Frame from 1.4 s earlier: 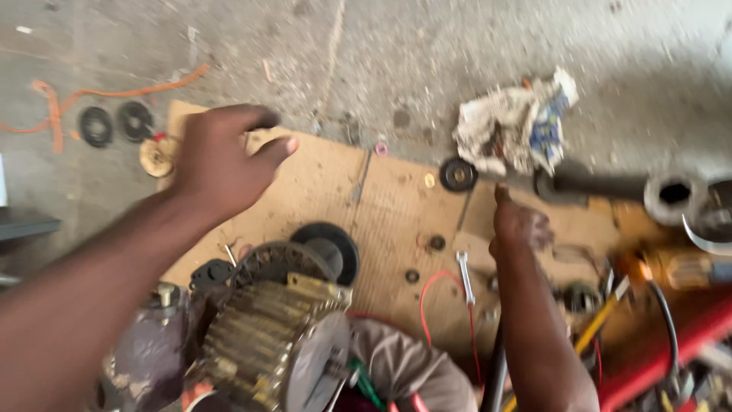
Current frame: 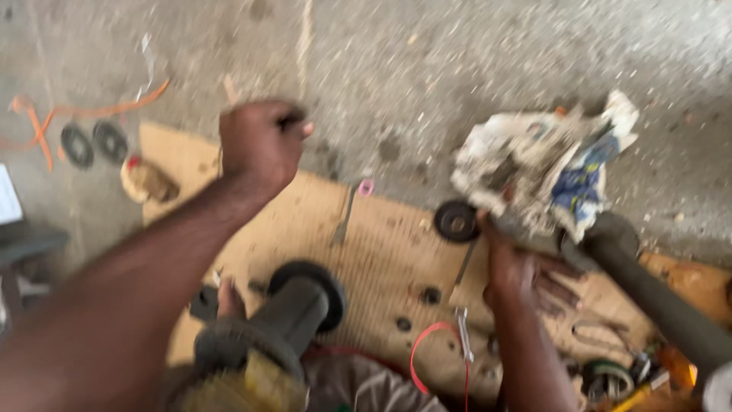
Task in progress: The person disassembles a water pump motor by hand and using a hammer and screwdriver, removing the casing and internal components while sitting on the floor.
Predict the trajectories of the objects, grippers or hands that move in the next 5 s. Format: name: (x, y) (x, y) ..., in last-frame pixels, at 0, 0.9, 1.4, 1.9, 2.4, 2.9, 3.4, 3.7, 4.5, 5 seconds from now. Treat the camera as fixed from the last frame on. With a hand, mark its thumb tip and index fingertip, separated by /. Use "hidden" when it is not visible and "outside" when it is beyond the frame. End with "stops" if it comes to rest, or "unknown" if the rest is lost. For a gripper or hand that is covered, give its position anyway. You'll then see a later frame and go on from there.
water pump motor: (234, 389) (234, 389) (306, 331) (322, 339) (324, 338) (322, 341) (322, 340) (325, 340) (306, 339) (295, 311)
small steel wrench: (464, 334) (464, 334) (464, 334) (464, 334) (464, 334) (464, 334) (464, 334) (464, 334) (464, 334) (519, 314)
left hand: (301, 124)/(299, 120) outside outside outside outside outside outside outside outside outside/(249, 391)
right hand: (477, 211)/(524, 218) outside outside outside outside outside outside outside outside (508, 327)/(528, 319)

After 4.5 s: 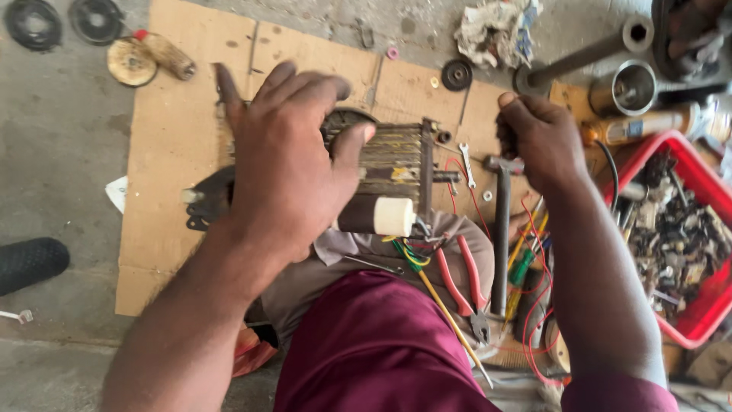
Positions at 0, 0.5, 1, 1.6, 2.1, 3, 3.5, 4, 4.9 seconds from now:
water pump motor: (337, 172) (298, 164) (306, 170) (307, 174) (308, 171) stops
small steel wrench: (467, 166) (440, 164) (505, 67) (439, 94) (431, 111) (424, 80) (435, 134) (444, 156) (444, 162)
small metal nut: (436, 126) (436, 126) (436, 126) (408, 123) (407, 124) (415, 127) (430, 130) (428, 137) (430, 138)
left hand: (366, 129)/(345, 95) (399, 126)/(394, 110) (408, 124)/(409, 111) (405, 127)/(403, 101) (405, 127)/(405, 100) (403, 126)/(402, 94) (403, 122)/(401, 103) (413, 129)/(417, 128) (418, 135)/(428, 129)
right hand: (503, 101)/(496, 126) (436, 174)/(445, 166) (499, 80)/(541, 18) (448, 106)/(451, 62) (436, 119)/(435, 93) (426, 61)/(425, 17) (433, 109)/(415, 120) (447, 165)/(448, 152) (460, 190)/(448, 180)

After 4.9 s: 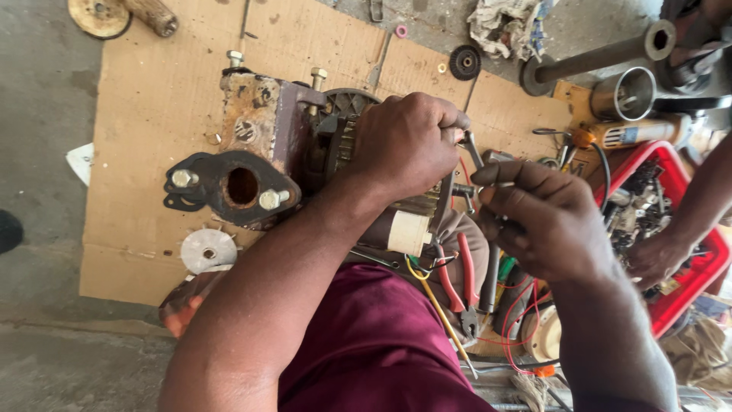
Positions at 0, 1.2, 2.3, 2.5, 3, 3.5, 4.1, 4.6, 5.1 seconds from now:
water pump motor: (334, 154) (326, 160) (331, 155) (330, 154) (327, 155) (328, 166) (335, 175) (337, 167) (337, 160)
small steel wrench: (478, 162) (456, 140) (449, 131) (448, 132) (446, 149) (543, 158) (544, 125) (493, 124) (480, 118)
small metal nut: (467, 136) (440, 143) (438, 142) (436, 143) (433, 148) hidden hidden (459, 150) (456, 146)
left hand: (454, 132)/(464, 126) (446, 139)/(452, 130) (452, 133)/(454, 123) (451, 133)/(455, 125) (447, 134)/(451, 125) (449, 143)/(455, 131) (450, 152)/(452, 143) (440, 153)/(444, 104) (440, 149)/(442, 112)
right hand: (494, 195)/(481, 182) (468, 132)/(460, 131) (462, 116)/(458, 107) (457, 122)/(453, 110) (453, 150)/(439, 150) (534, 166)/(547, 148) (609, 74)/(585, 38) (528, 88)/(487, 67) (535, 84)/(495, 68)

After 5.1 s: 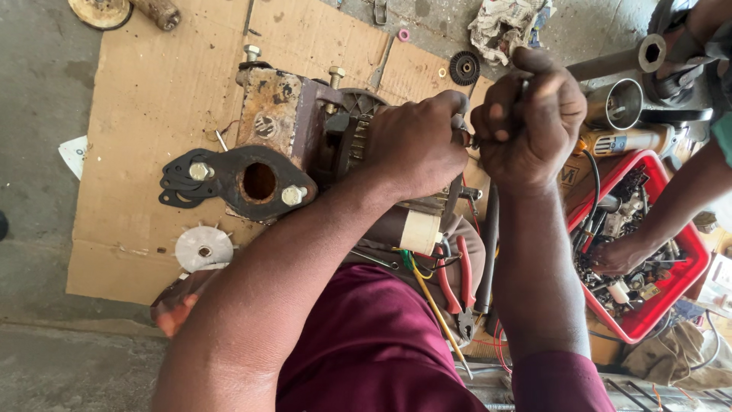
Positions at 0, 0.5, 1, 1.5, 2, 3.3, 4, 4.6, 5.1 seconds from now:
small steel wrench: (503, 112) (507, 99) (506, 103) (503, 100) (507, 94) (521, 113) (514, 102) (505, 95) (492, 90)
left hand: (456, 143)/(459, 108) (453, 146)/(459, 101) (449, 150)/(456, 98) (456, 144)/(456, 101) (458, 141)/(450, 97) (460, 144)/(462, 96) (467, 139)/(453, 106) (470, 133)/(450, 99) (463, 135)/(448, 104)
right hand: (561, 81)/(522, 64) (563, 46)/(522, 45) (567, 82)/(534, 49) (553, 50)/(536, 30) (536, 32)/(528, 45) (587, 87)/(551, 58) (568, 63)/(541, 33) (538, 26)/(529, 46) (506, 39)/(506, 50)

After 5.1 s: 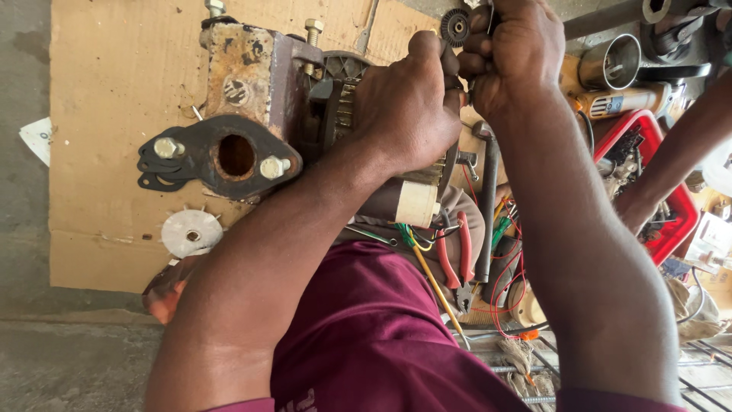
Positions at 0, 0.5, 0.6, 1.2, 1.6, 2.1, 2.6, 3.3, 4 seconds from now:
water pump motor: (335, 119) (338, 107) (339, 110) (339, 103) (337, 101) (338, 102) (339, 100) (325, 105) (326, 109)
small steel wrench: (484, 48) (542, 33) (528, 53) (498, 52) (494, 49) (492, 43) (488, 36) (624, 18) (527, 53)
left hand: (453, 96)/(436, 63) (459, 99)/(446, 63) (459, 98)/(446, 61) (454, 92)/(448, 50) (451, 92)/(443, 45) (453, 99)/(432, 45) (447, 90)/(433, 49) (439, 97)/(463, 82) (442, 99)/(462, 50)
right hand: outside/(499, 1) outside outside (558, 25)/(525, 15) outside outside outside outside (612, 9)/outside

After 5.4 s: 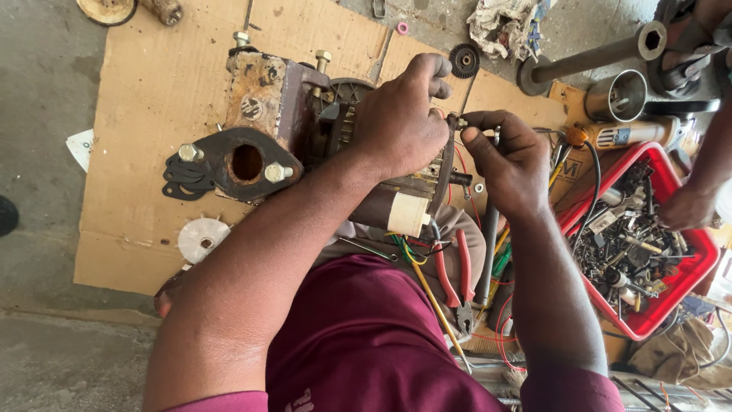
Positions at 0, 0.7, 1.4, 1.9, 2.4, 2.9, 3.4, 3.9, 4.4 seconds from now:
water pump motor: (337, 137) (351, 139) (359, 139) (356, 143) (356, 131) (359, 140) (353, 148) (354, 155) (358, 149)
small steel wrench: (483, 132) (553, 111) (491, 170) (502, 167) hidden hidden hidden (519, 178) (515, 108)
left hand: (434, 120)/(439, 67) (499, 104)/(500, 54) (311, 96)/(288, 71) (302, 86)/(281, 75) (290, 79)/(285, 65) (337, 144)/(289, 69) (342, 141)/(287, 91) (342, 151)/(268, 71) (345, 144)/(271, 65)
right hand: (466, 134)/(466, 123) (637, 72)/(582, 42) (473, 165)/(471, 167) (490, 156)/(488, 147) (448, 170)/(456, 135) (458, 169)/(462, 131) (452, 179)/(451, 154) (550, 149)/(536, 126) (584, 77)/(555, 39)

